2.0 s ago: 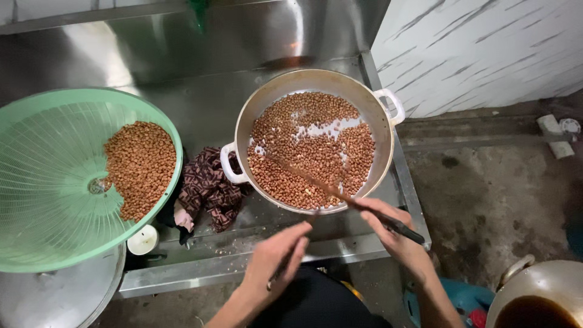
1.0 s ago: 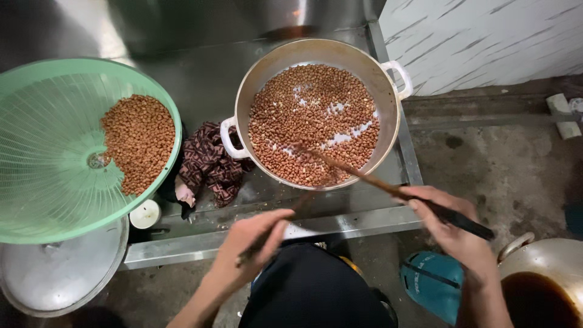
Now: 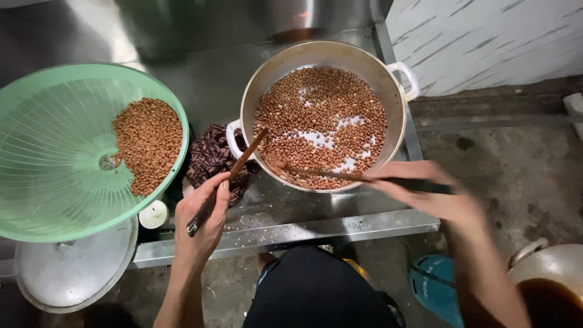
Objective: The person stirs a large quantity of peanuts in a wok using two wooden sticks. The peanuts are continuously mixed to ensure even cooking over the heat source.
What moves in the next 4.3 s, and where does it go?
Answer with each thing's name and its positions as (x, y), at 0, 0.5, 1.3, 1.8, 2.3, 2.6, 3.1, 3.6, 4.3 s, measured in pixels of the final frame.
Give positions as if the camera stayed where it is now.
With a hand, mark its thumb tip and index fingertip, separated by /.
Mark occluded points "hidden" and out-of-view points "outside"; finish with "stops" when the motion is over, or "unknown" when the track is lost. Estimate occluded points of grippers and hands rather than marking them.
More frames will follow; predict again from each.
long wooden stick with dark handle: (369, 179) (411, 146) (340, 132) (396, 184) (340, 175) (411, 160) (384, 207) (415, 178) (337, 175)
long wooden stick with dark handle: (230, 179) (222, 162) (307, 164) (239, 187) (315, 217) (249, 191) (268, 189) (255, 170) (316, 198)
left hand: (226, 185)/(226, 174) (219, 174)/(219, 162) (308, 173)/(315, 165) (238, 201)/(237, 186) (312, 232)/(317, 216) (252, 199)/(254, 183) (265, 197)/(268, 185) (250, 185)/(251, 172) (312, 215)/(314, 200)
right hand: (381, 193)/(370, 181) (415, 164)/(417, 151) (333, 137)/(332, 125) (404, 206)/(406, 193) (357, 191)/(354, 177) (411, 168)/(412, 153) (398, 217)/(390, 207) (426, 195)/(427, 180) (354, 191)/(350, 176)

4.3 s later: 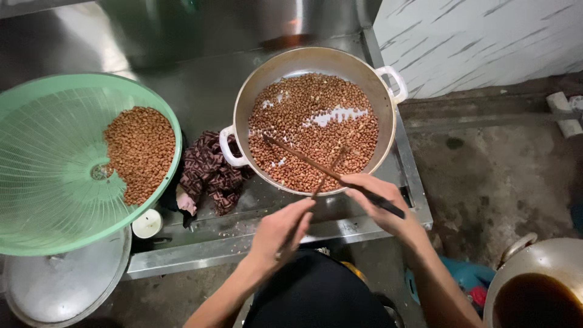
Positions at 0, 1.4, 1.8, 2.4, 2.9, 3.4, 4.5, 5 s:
long wooden stick with dark handle: (333, 176) (352, 116) (423, 189) (393, 167) (366, 160) (355, 138) (408, 199) (398, 165)
long wooden stick with dark handle: (312, 199) (298, 138) (239, 181) (226, 175) (277, 172) (295, 153) (408, 195) (381, 156)
left hand: (309, 215)/(311, 200) (299, 156)/(302, 148) (239, 194)/(239, 180) (222, 185)/(224, 173) (272, 186)/(276, 174) (291, 176)/(297, 161) (317, 154)/(320, 153) (288, 108)/(290, 111)
right hand: (350, 191)/(346, 177) (356, 125)/(356, 113) (431, 208)/(432, 189) (405, 185)/(402, 170) (378, 176)/(375, 165) (358, 150)/(356, 136) (418, 207)/(420, 197) (393, 156)/(390, 148)

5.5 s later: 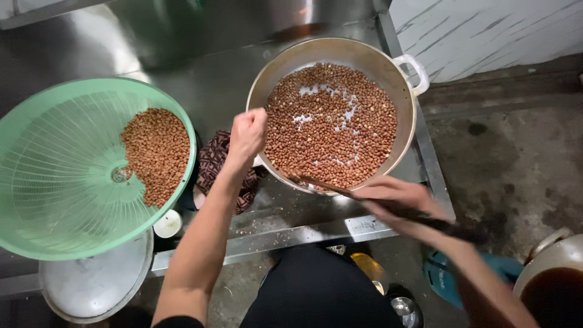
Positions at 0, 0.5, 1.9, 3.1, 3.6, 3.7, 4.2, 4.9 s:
long wooden stick with dark handle: (392, 208) (397, 125) (426, 148) (427, 177) (410, 135) (400, 161) (319, 187) (373, 167)
long wooden stick with dark handle: (377, 200) (387, 109) (408, 131) (222, 172) (220, 146) (217, 144) (252, 202) (226, 143)
left hand: (265, 109)/(266, 128) (272, 135)/(277, 129) (319, 290)/(327, 284) (230, 162)/(232, 163) (226, 148)/(228, 136) (219, 147)/(221, 135) (247, 212)/(254, 203) (229, 147)/(233, 137)
right hand: (365, 208)/(354, 195) (391, 114)/(391, 105) (411, 138)/(407, 123) (418, 185)/(409, 174) (407, 140)/(411, 128) (396, 164)/(398, 150) (326, 200)/(323, 188) (372, 183)/(375, 169)

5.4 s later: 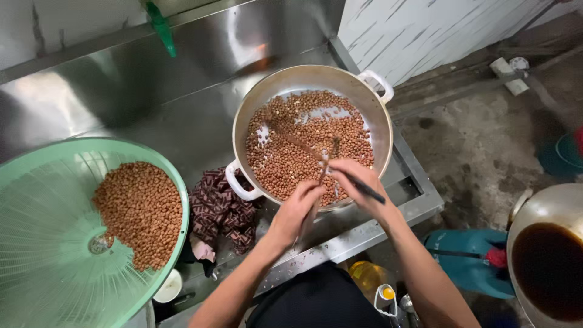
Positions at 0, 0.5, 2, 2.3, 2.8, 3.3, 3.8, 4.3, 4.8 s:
long wooden stick with dark handle: (326, 162) (393, 176) (344, 193) (426, 151) (412, 170) (420, 156) (338, 178) (383, 142) (356, 165)
long wooden stick with dark handle: (317, 190) (246, 175) (296, 229) (252, 207) (249, 199) (224, 181) (303, 217) (271, 152) (293, 192)
left hand: (316, 202)/(322, 189) (249, 176)/(249, 164) (296, 241)/(301, 227) (255, 208)/(261, 197) (253, 198)/(258, 191) (226, 184)/(228, 174) (312, 219)/(316, 209) (271, 169)/(279, 151) (296, 205)/(302, 191)
right hand: (335, 175)/(331, 163) (393, 193)/(397, 179) (368, 201)/(358, 194) (429, 156)/(425, 150) (402, 165)/(394, 173) (427, 167)/(424, 158) (352, 195)/(348, 181) (390, 161)/(390, 149) (366, 181)/(363, 169)

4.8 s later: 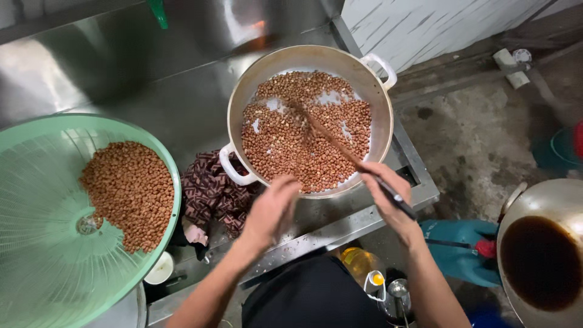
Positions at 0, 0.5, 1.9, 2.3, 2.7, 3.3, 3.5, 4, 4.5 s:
long wooden stick with dark handle: (355, 161) (384, 158) (403, 186) (401, 169) (408, 169) (364, 156) (400, 156) (365, 209) (370, 153)
long wooden stick with dark handle: (291, 187) (281, 162) (250, 211) (300, 210) (231, 175) (292, 168) (252, 175) (229, 204) (225, 178)
left hand: (294, 200)/(300, 186) (282, 174)/(286, 161) (255, 215)/(260, 207) (305, 212)/(312, 204) (237, 181)/(239, 171) (294, 181)/(298, 171) (257, 180)/(259, 167) (231, 208)/(232, 195) (230, 185)/(229, 173)
right hand: (364, 178)/(362, 166) (382, 163)/(384, 151) (410, 192)/(403, 185) (415, 180)/(407, 170) (414, 187)/(413, 174) (372, 171)/(370, 159) (404, 173)/(405, 159) (377, 222)/(368, 205) (380, 172)/(380, 160)

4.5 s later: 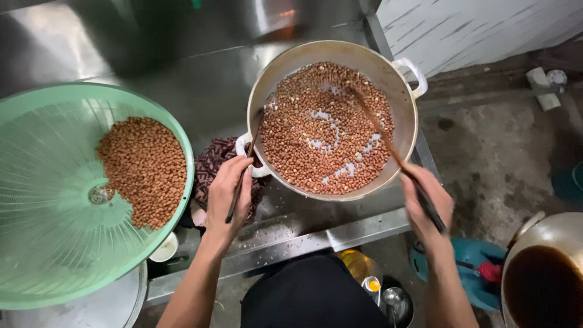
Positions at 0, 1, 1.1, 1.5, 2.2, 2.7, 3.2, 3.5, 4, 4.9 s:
long wooden stick with dark handle: (397, 159) (395, 137) (412, 169) (379, 175) (409, 149) (373, 196) (424, 187) (453, 163) (440, 197) (428, 200)
long wooden stick with dark handle: (245, 164) (316, 136) (280, 145) (312, 176) (291, 151) (297, 195) (297, 204) (251, 173) (307, 220) (254, 201)
left hand: (249, 171)/(249, 159) (313, 158)/(321, 145) (285, 158)/(289, 144) (310, 196)/(319, 182) (290, 167)/(300, 150) (292, 217)/(303, 198) (293, 221)/(302, 206) (255, 185)/(258, 172) (311, 228)/(319, 217) (259, 206)/(267, 193)
right hand: (404, 180)/(407, 168) (396, 153)/(399, 141) (412, 187)/(416, 174) (383, 190)/(384, 177) (411, 169)/(416, 158) (376, 211)/(376, 195) (432, 203)/(428, 188) (452, 175)/(450, 165) (452, 202)/(441, 192) (429, 208)/(421, 202)

